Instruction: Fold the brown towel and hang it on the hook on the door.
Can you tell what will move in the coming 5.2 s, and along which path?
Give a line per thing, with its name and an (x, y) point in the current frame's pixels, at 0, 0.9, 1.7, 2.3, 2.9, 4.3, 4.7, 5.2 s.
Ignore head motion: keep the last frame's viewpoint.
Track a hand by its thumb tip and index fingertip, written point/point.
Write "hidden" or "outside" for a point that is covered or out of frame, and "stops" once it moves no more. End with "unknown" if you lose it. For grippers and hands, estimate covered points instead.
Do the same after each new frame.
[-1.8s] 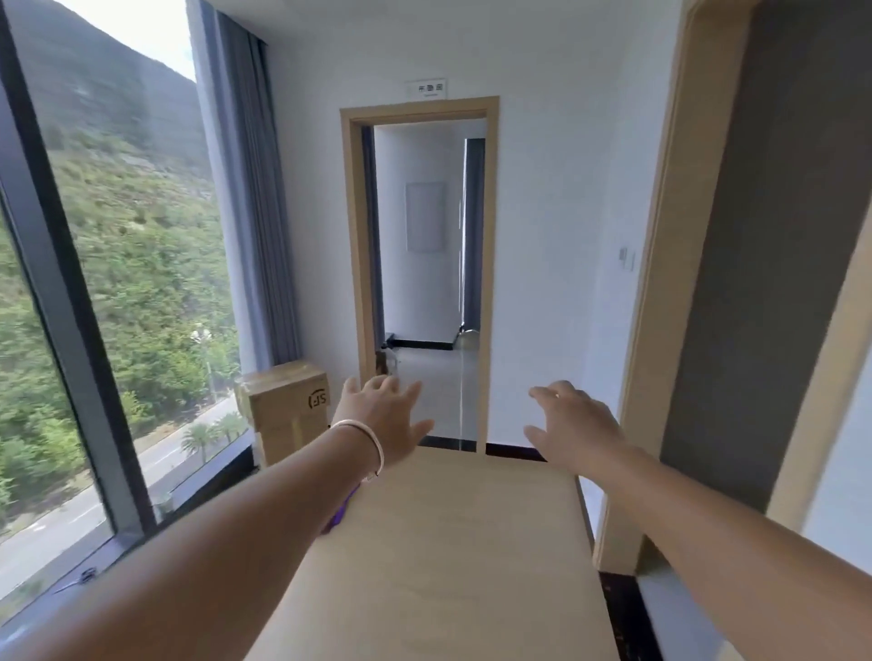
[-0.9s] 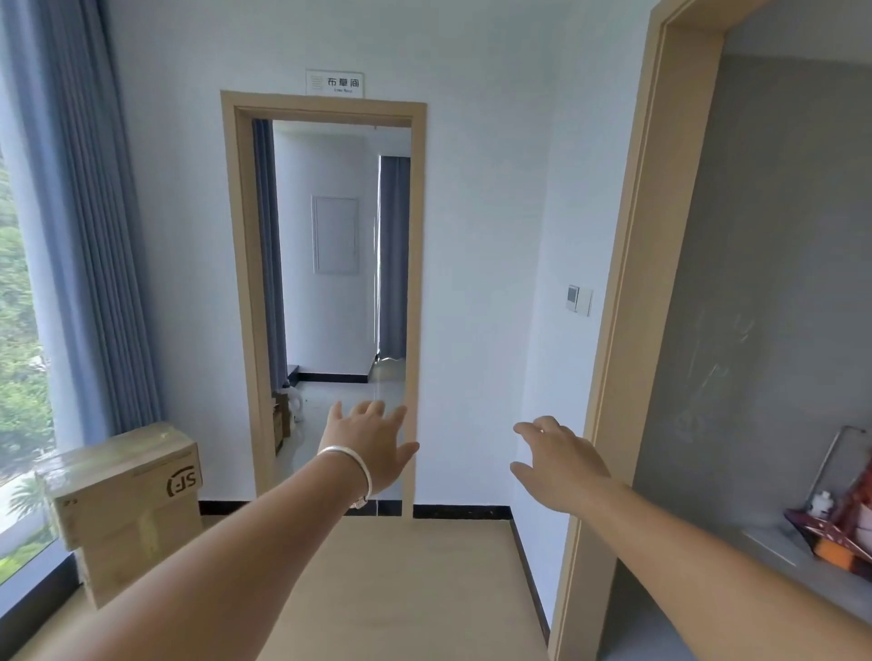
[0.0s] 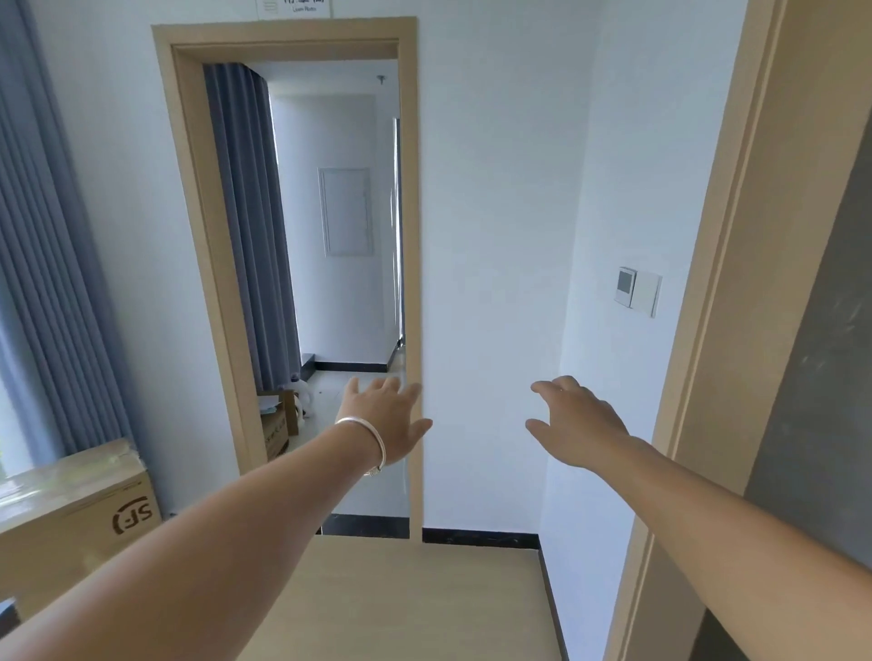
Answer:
left hand: (427, 416)/(416, 383) (456, 327)/(449, 315) (309, 331)/(289, 323) (171, 394)/(139, 394) (82, 496)/(48, 509) outside outside outside
right hand: (531, 414)/(535, 380) (513, 334)/(516, 319) (354, 324)/(347, 316) (234, 372)/(218, 363) (149, 451)/(130, 449) outside outside outside

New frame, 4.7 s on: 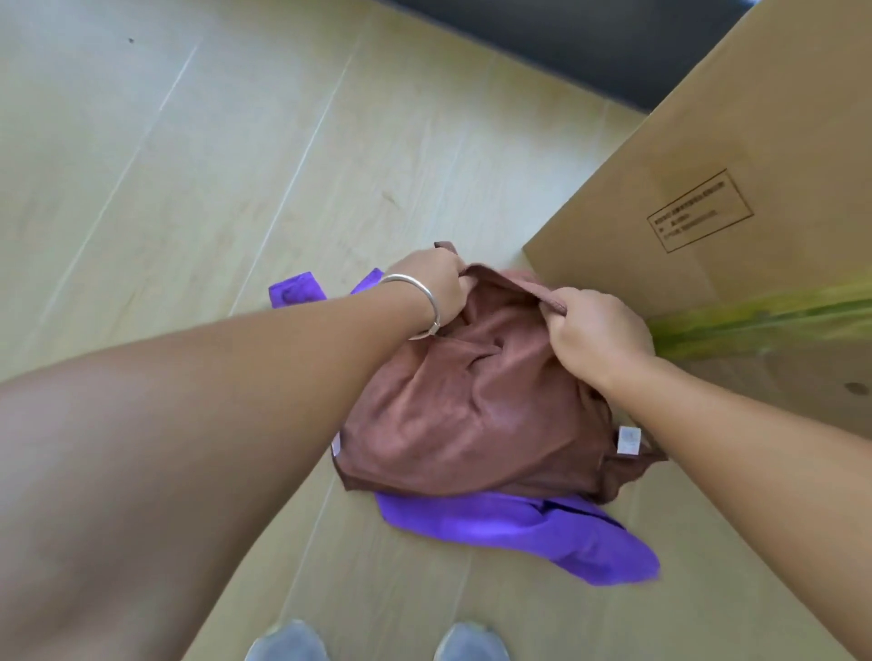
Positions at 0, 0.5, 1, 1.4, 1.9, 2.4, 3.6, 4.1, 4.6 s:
brown towel: (477, 388) (332, 295) outside outside outside outside outside outside hidden
left hand: (472, 273)/(458, 288) outside unknown
right hand: (552, 298)/(551, 315) outside/(270, 54) unknown

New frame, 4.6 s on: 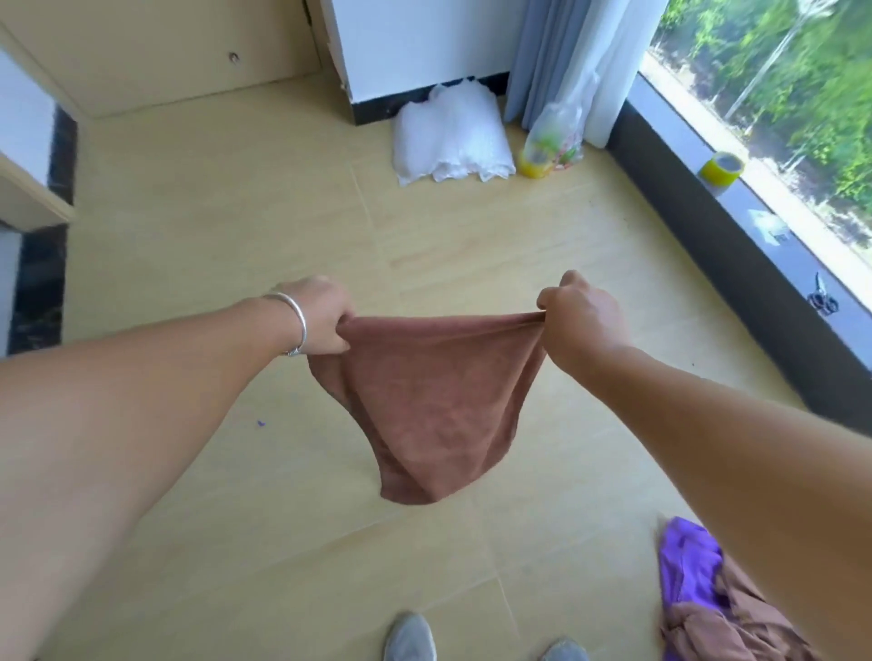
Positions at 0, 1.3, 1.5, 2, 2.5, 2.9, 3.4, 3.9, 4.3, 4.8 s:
brown towel: (433, 395) (497, 640) (513, 657) (501, 595) (487, 552) (473, 508) (473, 508) (480, 540) (482, 614) hidden
left hand: (341, 345)/(328, 339) outside outside (432, 541)/(427, 511) (464, 550)/(449, 517) (461, 574)/(454, 535) (430, 592)/(436, 562) (410, 564)/(401, 532) (284, 642)/(277, 581) unknown
right hand: (565, 319)/(548, 310) outside outside (544, 512)/(542, 498) (523, 541)/(514, 505) (516, 557)/(508, 526) (551, 560)/(541, 539) (576, 533)/(570, 531) (697, 512)/(669, 507) unknown

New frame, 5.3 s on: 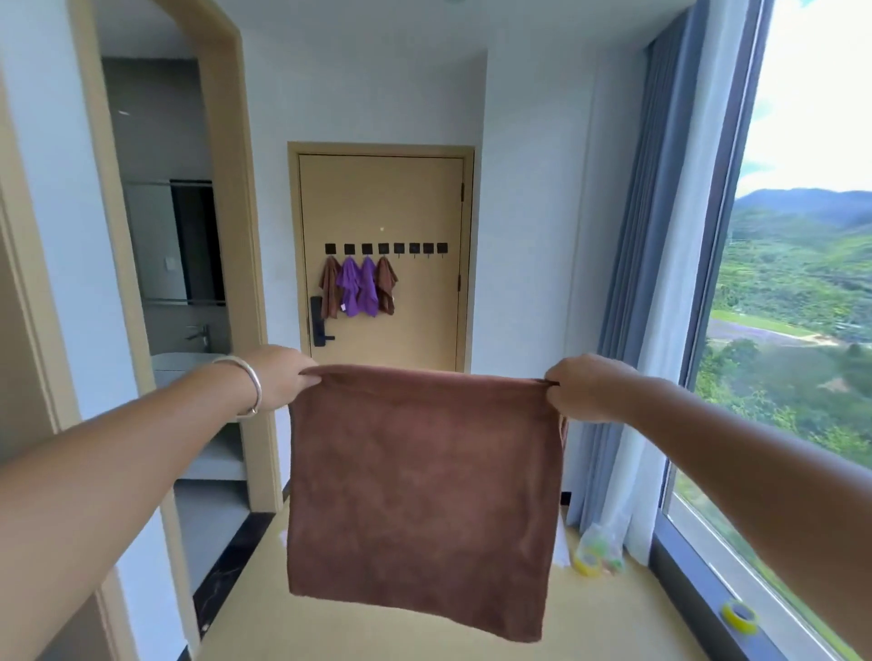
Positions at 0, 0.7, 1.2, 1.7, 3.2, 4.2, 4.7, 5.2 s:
brown towel: (426, 493) (436, 466) (381, 425) (359, 367) (390, 317) (391, 299) (395, 278) (397, 283)
left hand: (321, 372)/(306, 396) (330, 374)/(315, 396) (303, 336)/(289, 352) (298, 321)/(287, 332) (356, 282)/(350, 286) (365, 274)/(362, 279) (371, 258)/(377, 259) (373, 261)/(377, 262)
right hand: (563, 388)/(562, 407) (557, 368)/(543, 386) (475, 333)/(468, 349) (435, 317)/(433, 328) (431, 281)/(431, 289) (423, 274)/(421, 279) (425, 257)/(419, 256) (421, 258)/(417, 260)

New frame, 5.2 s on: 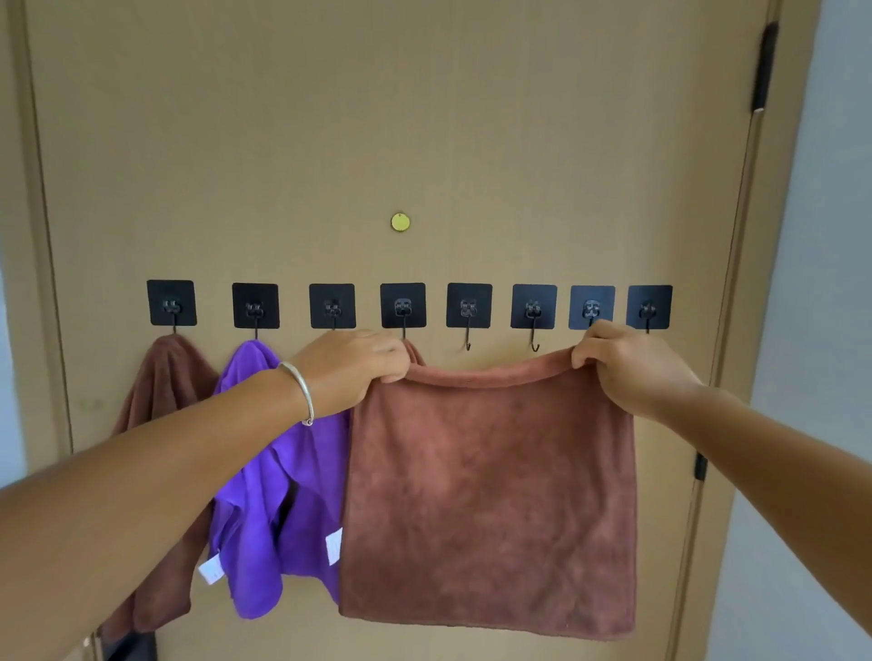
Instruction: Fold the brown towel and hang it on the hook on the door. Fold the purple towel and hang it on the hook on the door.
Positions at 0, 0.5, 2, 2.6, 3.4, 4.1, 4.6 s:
brown towel: (490, 497) (451, 445) (488, 466) (471, 464) hidden hidden hidden
left hand: (356, 370)/(380, 382) (412, 344)/(414, 328) (491, 342)/(480, 341) (637, 423)/(639, 370) unknown
right hand: (604, 353)/(575, 365) (531, 327)/(512, 329) (540, 415)/(529, 407) (751, 458)/(768, 398) unknown

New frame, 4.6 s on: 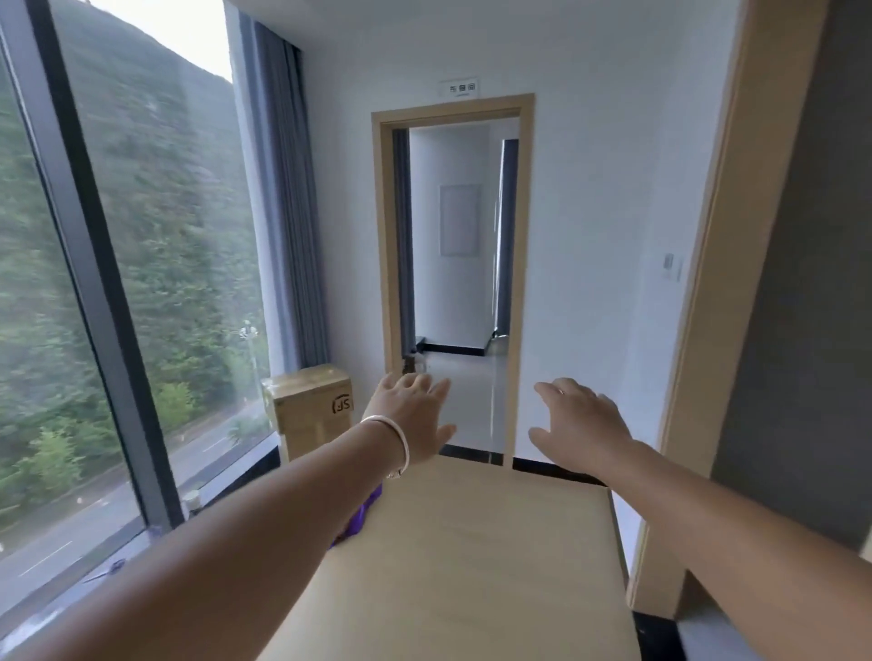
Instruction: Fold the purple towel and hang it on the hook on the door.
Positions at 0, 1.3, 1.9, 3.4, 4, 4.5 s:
left hand: (457, 421)/(448, 374) (532, 315)/(527, 297) (561, 302)/(556, 288) (445, 298)/(434, 290) (372, 338)/(357, 334) (348, 392)/(335, 395)
right hand: (536, 425)/(537, 386) (571, 321)/(577, 304) (597, 304)/(601, 291) (467, 291)/(460, 284) (392, 325)/(382, 321) (364, 380)/(355, 381)

